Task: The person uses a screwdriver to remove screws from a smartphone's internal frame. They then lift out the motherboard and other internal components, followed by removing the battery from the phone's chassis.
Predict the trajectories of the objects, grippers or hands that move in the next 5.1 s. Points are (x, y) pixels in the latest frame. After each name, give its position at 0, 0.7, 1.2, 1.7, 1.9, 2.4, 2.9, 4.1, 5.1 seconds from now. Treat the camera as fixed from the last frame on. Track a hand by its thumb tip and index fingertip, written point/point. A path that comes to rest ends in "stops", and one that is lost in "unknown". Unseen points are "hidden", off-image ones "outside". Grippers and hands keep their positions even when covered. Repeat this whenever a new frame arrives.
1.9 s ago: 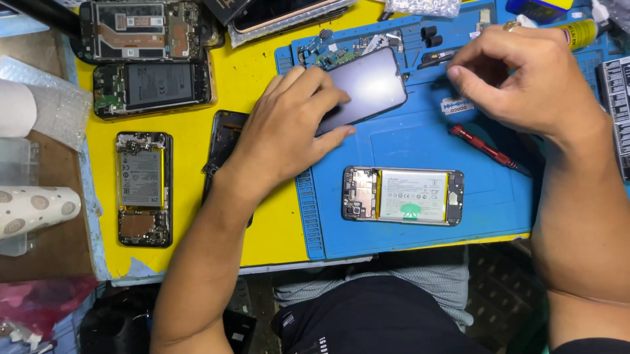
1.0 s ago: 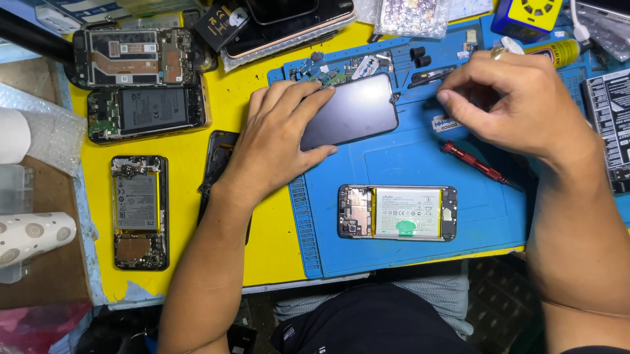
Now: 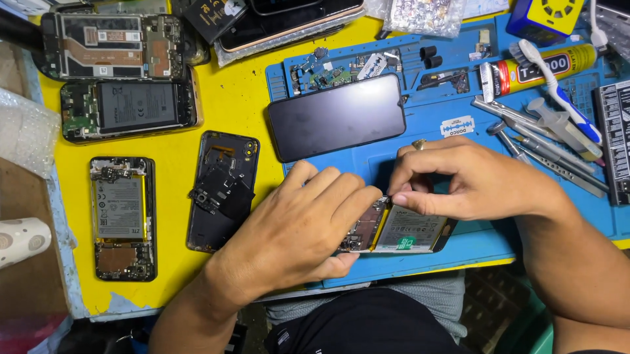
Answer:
open smartphone chassis: (396, 226) (395, 212) (387, 166) (352, 128) (353, 132) (353, 138) (388, 167) (407, 172) (394, 180)
phone battery with green pull tab: (408, 231) (408, 218) (388, 190) (356, 132) (353, 134) (354, 139) (384, 193) (400, 184) (387, 191)
left hand: (356, 253)/(369, 198) (350, 228)/(377, 171) (370, 179)/(379, 154) (313, 122)/(322, 119) (315, 119)/(329, 95) (314, 123)/(326, 109) (370, 185)/(367, 165) (374, 168)/(380, 167) (366, 175)/(372, 169)
right hand: (398, 204)/(394, 201) (404, 207)/(388, 197) (408, 172)/(409, 149) (438, 164)/(397, 88) (425, 170)/(390, 114) (429, 166)/(397, 121) (408, 178)/(399, 143) (377, 194)/(401, 168) (364, 200)/(388, 175)

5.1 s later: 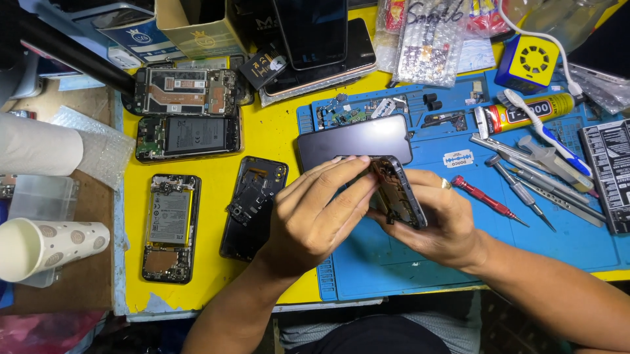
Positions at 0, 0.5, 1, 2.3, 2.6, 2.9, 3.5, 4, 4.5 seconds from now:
open smartphone chassis: (397, 192) (393, 195) (397, 195) (398, 185) (397, 175) (384, 173) (401, 161) (404, 159) (413, 162)
phone battery with green pull tab: (391, 201) (388, 203) (391, 206) (394, 205) (392, 194) (375, 192) (387, 179) (387, 174) (403, 178)
left hand: (373, 185)/(378, 180) (371, 188)/(374, 184) (378, 178)/(382, 182) (360, 197)/(374, 182) (353, 170)/(353, 153) (354, 162)/(355, 158) (349, 163)/(354, 160) (356, 170)/(364, 163) (364, 176)/(369, 178)
right hand: (374, 214)/(393, 190) (372, 215)/(389, 192) (375, 219)/(396, 196) (411, 189)/(418, 145) (413, 181)/(423, 134) (394, 202)/(412, 158) (412, 183)/(438, 137) (407, 187)/(446, 147) (388, 177)/(412, 129)

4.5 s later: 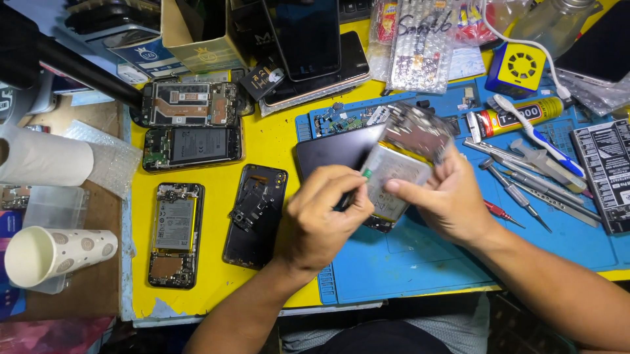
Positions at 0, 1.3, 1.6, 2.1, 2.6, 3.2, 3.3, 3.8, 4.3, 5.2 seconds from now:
open smartphone chassis: (405, 165) (415, 169) (408, 172) (410, 182) (383, 163) (372, 150) (372, 149) (367, 160) (357, 175) (375, 216)
phone battery with green pull tab: (396, 181) (395, 185) (391, 191) (406, 199) (394, 172) (384, 153) (385, 153) (381, 167) (368, 186) (380, 224)
left hand: (357, 180)/(362, 182) (362, 173)/(363, 180) (355, 177)/(354, 184) (390, 191)/(381, 177) (375, 178)/(370, 157) (373, 175)/(349, 148) (374, 178)/(350, 149) (384, 180)/(359, 152) (383, 219)/(361, 154) (385, 271)/(391, 213)
right hand: (383, 181)/(405, 134) (385, 175)/(393, 154) (385, 175)/(394, 149) (387, 194)/(412, 151) (383, 193)/(421, 136) (384, 183)/(385, 184) (385, 179)/(387, 179) (374, 188)/(380, 191) (372, 211)/(376, 207) (384, 275)/(401, 270)

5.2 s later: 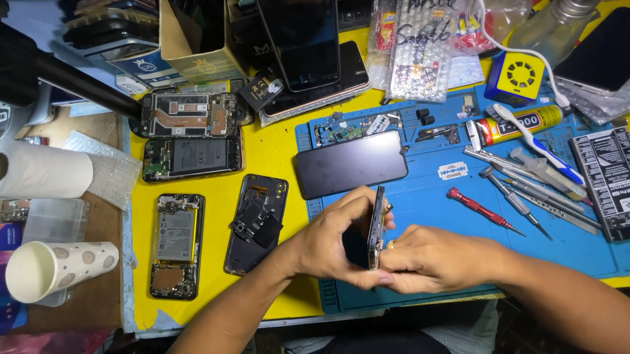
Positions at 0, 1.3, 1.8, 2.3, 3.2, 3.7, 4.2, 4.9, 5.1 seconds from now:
open smartphone chassis: (376, 228) (349, 258) (335, 233) (328, 241) (166, 166) (180, 190) (305, 212) (353, 212) (346, 177)
phone battery with green pull tab: (381, 236) (389, 280) (392, 226) (385, 225) (336, 230) (261, 241) (236, 230) (236, 230) (257, 229)
left hand: (386, 284)/(392, 224) (358, 293)/(378, 248) (349, 266)/(364, 202) (333, 267)/(355, 199) (109, 167)/(178, 103) (139, 173)/(219, 116) (274, 166)/(355, 158) (320, 191)/(333, 180) (278, 237)/(269, 190)
right hand: (386, 287)/(402, 281) (401, 312)/(440, 298) (400, 228)/(404, 220) (395, 217)/(392, 216) (350, 254)/(342, 196) (271, 246)/(258, 220) (378, 180)/(386, 188) (396, 169)/(388, 166) (400, 150)/(390, 139)

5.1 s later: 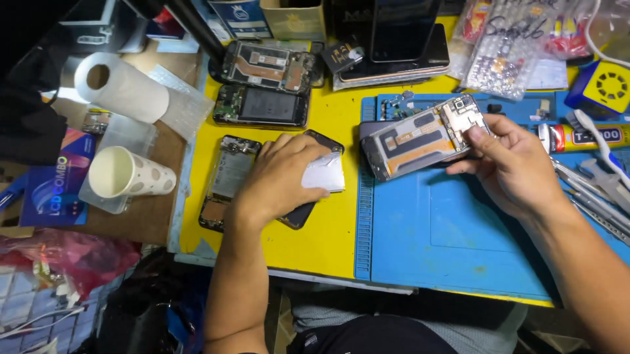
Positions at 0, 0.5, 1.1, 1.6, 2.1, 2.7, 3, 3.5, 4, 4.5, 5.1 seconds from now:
open smartphone chassis: (425, 138) (395, 147) (339, 176) (312, 175) stops
phone battery with green pull tab: (323, 173) (294, 170) (372, 111) (423, 134) (461, 140) (472, 180) (461, 180) (458, 190) (462, 198) (416, 157) (408, 151)
left hand: (331, 193)/(331, 147) (318, 189)/(315, 143) (348, 81)/(378, 85) (384, 118)/(404, 126) (433, 164)/(440, 145) (433, 182)/(441, 187) (434, 178)/(443, 179) (430, 184)/(437, 188) (423, 182)/(436, 191) (393, 137)/(415, 115) (397, 139)/(405, 128)
right hand: (472, 132)/(462, 122) (452, 141)/(455, 120) (351, 172)/(351, 152) (429, 151)/(410, 141) (463, 167)/(469, 147) (460, 187)/(450, 190) (454, 186)/(448, 184) (456, 182)/(446, 189) (458, 187)/(443, 192) outside outside

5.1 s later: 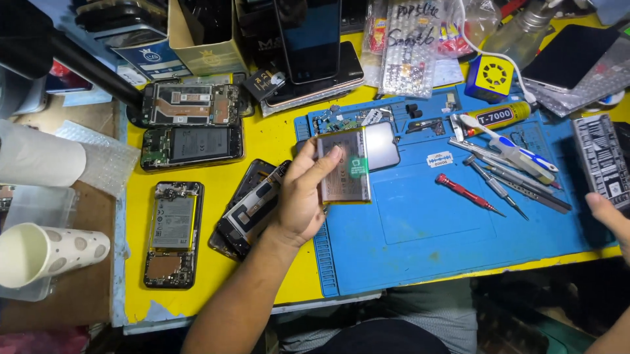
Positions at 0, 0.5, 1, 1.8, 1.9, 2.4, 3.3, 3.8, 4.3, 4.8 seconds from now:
open smartphone chassis: (256, 206) (256, 206) (256, 206) (269, 205) (273, 201) (299, 173) (361, 168) (363, 174) (353, 167) (353, 168)
phone battery with green pull tab: (344, 166) (354, 163) (353, 147) (406, 159) (406, 163) (415, 168) (416, 191) (414, 193) (417, 191) (410, 219)
black and white printed circuit board: (604, 162) (369, 232) (360, 227) stops
left hand: (335, 154)/(340, 142) (333, 161)/(326, 154) (339, 156)/(320, 165) (282, 205)/(254, 169) (291, 224)/(263, 175) (323, 205)/(284, 145) (361, 179)/(360, 150) (362, 185)/(361, 154) (355, 182)/(352, 151) (353, 178)/(349, 149)
right hand: (583, 198)/(592, 183) (396, 251)/(384, 215) (384, 174)/(376, 155) (429, 137)/(434, 133) (425, 140)/(427, 134) (417, 141)/(416, 137) (422, 160)/(417, 156) (420, 168)/(417, 163) (422, 165)/(420, 159) (405, 208)/(389, 155)

